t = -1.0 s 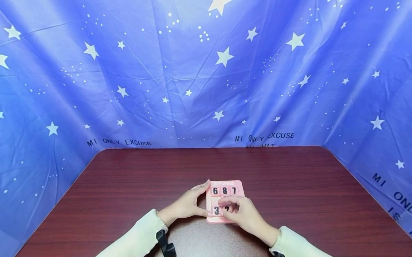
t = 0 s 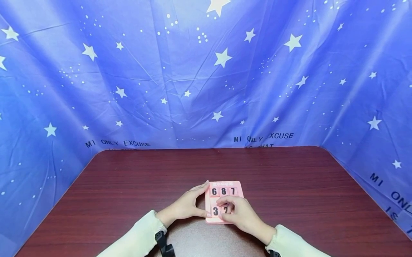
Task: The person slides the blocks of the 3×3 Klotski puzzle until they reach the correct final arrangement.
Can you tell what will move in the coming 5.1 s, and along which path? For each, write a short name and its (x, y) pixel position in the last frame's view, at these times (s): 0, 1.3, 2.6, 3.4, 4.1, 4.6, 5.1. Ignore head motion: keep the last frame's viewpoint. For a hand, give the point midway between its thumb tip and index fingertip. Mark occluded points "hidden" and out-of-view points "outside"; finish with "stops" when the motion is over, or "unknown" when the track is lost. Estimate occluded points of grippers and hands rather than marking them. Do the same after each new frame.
pink tile number 3: (216, 211) (215, 204) stops
right hand: (222, 213) (220, 205) (228, 206) (234, 212) (233, 212) (230, 214) (228, 213)

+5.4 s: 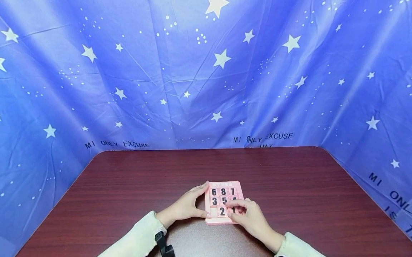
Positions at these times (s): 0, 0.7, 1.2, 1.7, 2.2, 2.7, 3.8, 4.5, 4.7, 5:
pink tile number 1: (234, 211) (234, 211) (234, 211) (234, 211) (234, 211) (233, 212) (226, 212) stops
right hand: (230, 214) (230, 214) (226, 215) (225, 217) (232, 212) (241, 213) (234, 213) (237, 212) (240, 209) (242, 205)

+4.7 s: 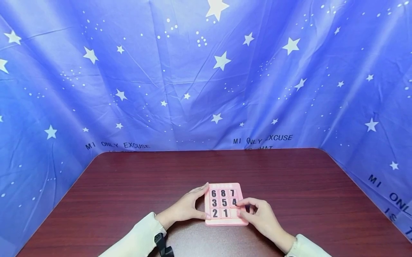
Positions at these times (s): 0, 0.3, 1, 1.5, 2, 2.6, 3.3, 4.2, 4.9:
pink tile number 4: (234, 203) (234, 203) (235, 202) (235, 203) (235, 208) (236, 213) stops
right hand: (239, 210) (242, 207) (240, 204) (240, 207) (242, 210) (243, 213) (243, 198) (241, 193) (240, 196)

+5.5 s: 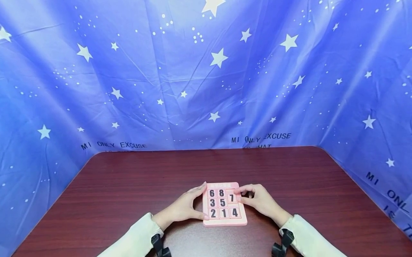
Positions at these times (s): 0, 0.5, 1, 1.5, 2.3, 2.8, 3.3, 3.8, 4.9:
pink tile number 8: (221, 193) (221, 193) (221, 193) (221, 193) (222, 192) (222, 192) (223, 192) (226, 192) (232, 192)
right hand: (239, 198) (239, 200) (240, 197) (236, 192) (226, 190) (222, 191) (222, 192) (226, 192) (231, 190)

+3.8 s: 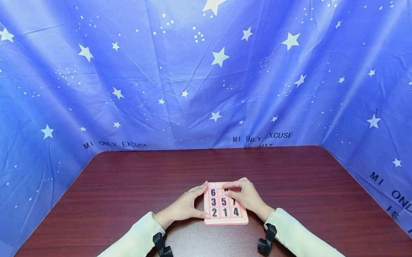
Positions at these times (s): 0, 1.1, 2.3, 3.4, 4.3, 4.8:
right hand: (227, 192) (232, 190) (218, 191) (218, 193) (221, 192) (226, 192)

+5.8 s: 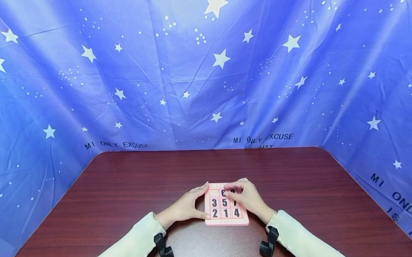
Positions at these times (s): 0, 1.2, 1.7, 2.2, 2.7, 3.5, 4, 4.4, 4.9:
pink tile number 3: (214, 203) (214, 203) (214, 203) (214, 200) (214, 197) (214, 193) stops
right hand: (228, 192) (219, 204) (219, 203) (219, 201) (219, 197) (219, 194) (222, 201) (222, 209) (222, 214)

